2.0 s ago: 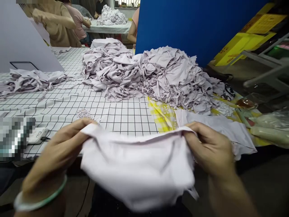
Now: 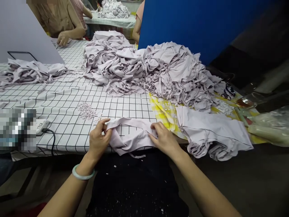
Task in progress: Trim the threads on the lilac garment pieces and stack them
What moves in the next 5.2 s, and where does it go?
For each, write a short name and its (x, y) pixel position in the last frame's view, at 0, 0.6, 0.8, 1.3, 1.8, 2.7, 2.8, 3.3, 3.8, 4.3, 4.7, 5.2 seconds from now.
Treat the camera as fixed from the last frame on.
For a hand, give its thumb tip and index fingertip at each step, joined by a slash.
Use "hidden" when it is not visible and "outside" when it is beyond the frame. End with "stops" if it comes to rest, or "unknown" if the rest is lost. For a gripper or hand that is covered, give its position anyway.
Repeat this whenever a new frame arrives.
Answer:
lilac garment piece with straps: (130, 134) (134, 140) (134, 139) (133, 126) (133, 125) (131, 123) (131, 123) (133, 122) (133, 123) (130, 123) (128, 126) (131, 126)
left hand: (108, 126)/(109, 119) (102, 142)/(108, 135) (106, 140)/(112, 129) (109, 127)/(104, 114) (105, 129)/(105, 113) (120, 140)/(119, 142) (118, 138)/(118, 142) (131, 137)/(135, 135) (156, 144)/(158, 144) (150, 138)/(151, 141) (116, 118)/(114, 117) (114, 133)/(117, 123)
right hand: (155, 133)/(151, 132) (164, 144)/(162, 144) (154, 132)/(158, 132) (156, 117)/(156, 114) (164, 125)/(162, 126) (152, 122)/(148, 123) (152, 122)/(150, 124) (165, 144)/(162, 143) (171, 157)/(165, 150) (139, 108)/(139, 110) (114, 118)/(117, 124) (118, 125)/(113, 124)

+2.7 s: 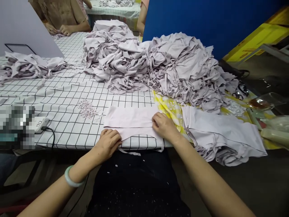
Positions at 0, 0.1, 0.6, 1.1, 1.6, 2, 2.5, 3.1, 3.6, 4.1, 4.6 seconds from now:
lilac garment piece with straps: (133, 123) (132, 124) (135, 122) (135, 124) (131, 124) (130, 127) (133, 127) (134, 126) (133, 128) stops
left hand: (121, 141)/(120, 143) (119, 139)/(119, 143) (133, 139)/(137, 138) (159, 147)/(161, 146) (153, 141)/(154, 143) (117, 118)/(115, 117) (115, 134)/(117, 124) (114, 133)/(117, 123) (115, 125)/(117, 121) (119, 119)/(118, 118) (122, 116)/(118, 118)
right hand: (155, 122)/(151, 124) (155, 123)/(153, 124) (169, 147)/(166, 145) (176, 163)/(169, 155) (142, 109)/(141, 110) (115, 118)/(118, 125) (119, 125)/(114, 124) (117, 125)/(114, 124) (116, 124)/(118, 119) (119, 119)/(122, 122) (120, 119)/(124, 121)

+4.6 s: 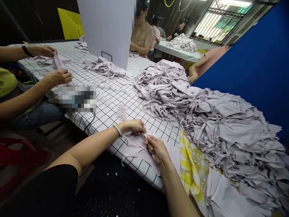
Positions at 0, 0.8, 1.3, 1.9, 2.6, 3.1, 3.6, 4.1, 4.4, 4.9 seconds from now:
lilac garment piece with straps: (151, 151) (154, 153) (158, 148) (160, 144) (159, 146) (157, 142) (158, 141) (154, 146) (153, 146) (153, 151)
left hand: (147, 134)/(143, 134) (180, 165)/(183, 165) (171, 182)/(172, 186) (179, 165)/(176, 165) (162, 165)/(163, 167) (161, 150)/(163, 155) (161, 150)/(163, 156) (165, 154)/(173, 152) (164, 154)/(172, 150) (125, 149)/(133, 156)
right hand: (147, 136)/(146, 139) (175, 165)/(165, 160) (249, 179)/(232, 167) (180, 167)/(172, 170) (170, 176)/(163, 179) (163, 157)/(160, 160) (163, 153)/(160, 156) (166, 188)/(168, 182) (167, 206)/(168, 199) (122, 162)/(120, 166)

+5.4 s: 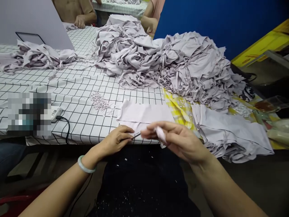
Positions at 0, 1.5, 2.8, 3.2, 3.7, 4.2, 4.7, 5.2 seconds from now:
lilac garment piece with straps: (147, 118) (147, 118) (145, 118) (146, 118) (144, 119) (214, 137) (229, 124) (233, 128)
left hand: (131, 139)/(134, 139) (130, 117)/(133, 119) (131, 113)/(133, 116) (134, 118)/(139, 109) (124, 106)/(122, 105) (179, 112)/(172, 108) (214, 107)/(214, 104) (216, 114)/(216, 106)
right hand: (154, 133)/(146, 129) (135, 121)/(134, 126) (136, 115)/(134, 119) (141, 146)/(136, 145) (166, 108)/(169, 110) outside (267, 120)/(270, 119) (250, 119)/(250, 113)

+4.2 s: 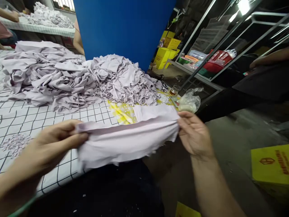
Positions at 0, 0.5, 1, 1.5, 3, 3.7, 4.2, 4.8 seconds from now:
lilac garment piece with straps: (129, 140) (158, 116) (160, 118) stops
lilac garment piece with straps: hidden hidden hidden hidden (87, 146) (83, 144) (77, 145) (86, 153)
left hand: (86, 137)/(87, 133) (143, 109)/(142, 106) (147, 113)/(146, 106) (155, 118)/(154, 111) (77, 147)/(76, 139) (67, 148)/(71, 146) (45, 134)/(48, 135) (61, 138)/(63, 139)
right hand: (177, 121)/(178, 114) (172, 105)/(173, 104) (166, 107)/(166, 103) (147, 137)/(148, 139) (100, 135)/(97, 131) (95, 154)/(95, 145) (102, 123)/(107, 129) (82, 154)/(93, 150)

